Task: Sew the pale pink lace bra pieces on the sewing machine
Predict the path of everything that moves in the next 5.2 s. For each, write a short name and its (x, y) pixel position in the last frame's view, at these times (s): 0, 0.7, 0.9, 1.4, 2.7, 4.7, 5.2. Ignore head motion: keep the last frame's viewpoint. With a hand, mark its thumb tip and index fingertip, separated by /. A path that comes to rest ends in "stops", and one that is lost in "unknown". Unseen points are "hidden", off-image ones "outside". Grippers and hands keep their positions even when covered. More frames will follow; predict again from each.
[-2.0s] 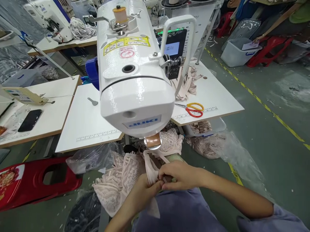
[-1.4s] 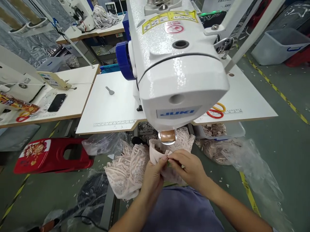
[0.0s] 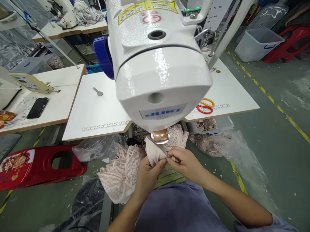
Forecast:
pale pink lace bra: (155, 153) (158, 152) (159, 154) (159, 155) (146, 140) hidden hidden
left hand: (167, 159)/(165, 160) (167, 158)/(168, 161) (168, 161)/(166, 165) (169, 161)/(164, 166) (160, 153)/(163, 137) (161, 146)/(164, 130) (161, 147)/(164, 129)
right hand: (168, 158)/(169, 164) (172, 157)/(173, 156) (172, 158)/(172, 157) (170, 162)/(168, 162) (167, 135)/(175, 134) unknown

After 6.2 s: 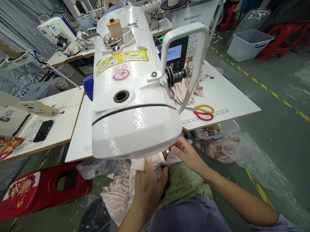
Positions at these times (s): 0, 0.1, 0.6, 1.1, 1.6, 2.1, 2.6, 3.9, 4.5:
pale pink lace bra: (151, 161) (151, 163) (169, 182) (159, 174) (162, 178) (164, 177) (153, 182) (152, 180) (148, 180)
red and yellow scissors: (199, 111) (199, 111) (199, 111) (199, 111) (199, 111) (199, 111) (200, 130) (163, 189) (193, 156)
left hand: (165, 167)/(150, 152) (173, 175)/(157, 158) (170, 172)/(168, 185) (161, 170)/(164, 180) (165, 176)/(168, 189) (164, 173)/(161, 186) (150, 166)/(154, 175) (152, 170)/(155, 179) (147, 170)/(149, 181)
right hand: (170, 148)/(168, 144) (172, 156)/(170, 150) (168, 174)/(170, 180) (166, 173)/(165, 171) (168, 178)/(170, 178) (173, 166)/(169, 166) (202, 126)/(204, 126) (179, 190)/(171, 177) (196, 153)/(193, 145)

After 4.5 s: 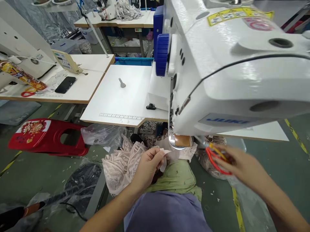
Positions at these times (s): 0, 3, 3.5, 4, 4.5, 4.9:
pale pink lace bra: (163, 160) (156, 152) (156, 151) (156, 151) (154, 150) (165, 161)
red and yellow scissors: (213, 155) (221, 111) stops
left hand: (165, 150)/(162, 161) (177, 157)/(172, 135) (179, 159)/(169, 136) (181, 159)/(174, 137) (182, 158)/(176, 136) (195, 183)/(193, 161)
right hand: (212, 153)/(208, 146) (185, 120)/(182, 121) (192, 128)/(190, 128) (192, 139)/(192, 139) (190, 143)/(191, 140) (199, 155)/(191, 157)

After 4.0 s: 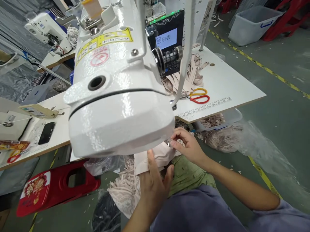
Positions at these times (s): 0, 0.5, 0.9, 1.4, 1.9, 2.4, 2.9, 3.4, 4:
pale pink lace bra: (156, 159) (154, 158) (168, 164) (180, 186) (191, 138) (177, 138) (177, 141) stops
pale pink lace bra: (130, 187) (130, 187) (130, 187) (130, 187) (130, 187) (130, 187) (134, 187) (168, 223) (208, 176)
left hand: (169, 164)/(149, 149) (170, 163)/(151, 147) (191, 182)/(175, 165) unknown
right hand: (170, 140)/(172, 140) (169, 146)/(171, 141) (179, 156)/(176, 160) (193, 188)/(183, 187) (226, 129)/(231, 126) (173, 156)/(168, 147) (165, 161)/(163, 144) (173, 226)/(180, 224) (171, 85)/(172, 83)

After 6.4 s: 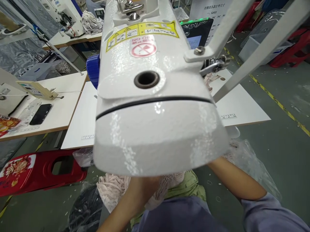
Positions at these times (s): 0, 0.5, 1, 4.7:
pale pink lace bra: (167, 184) (168, 180) (172, 167) (160, 167)
left hand: (161, 158)/(166, 149) (160, 157)/(166, 154) (160, 159)/(166, 154) (148, 152)/(148, 155)

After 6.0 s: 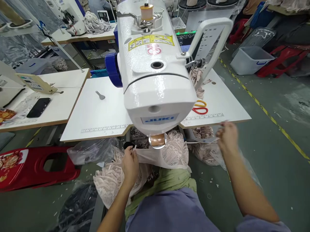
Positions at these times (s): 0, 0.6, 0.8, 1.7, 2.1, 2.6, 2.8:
pale pink lace bra: (156, 157) (160, 171) (161, 172) (159, 181) (159, 178) (160, 174) (165, 169)
pale pink bra strap: (201, 142) (162, 161) (164, 162) (156, 166) (162, 168) (161, 160) (164, 154)
left hand: (135, 151)/(136, 148) (157, 162)/(156, 169) (157, 163)/(156, 174) (151, 165)/(153, 170) (155, 161)/(156, 162) (155, 159)/(159, 161) (158, 164)/(163, 163)
right hand: (218, 121)/(223, 126) (161, 164)/(159, 162) (160, 163)/(162, 166) (158, 173)/(159, 179) (159, 166)/(156, 170) (162, 161)/(158, 164) (166, 152)/(163, 157)

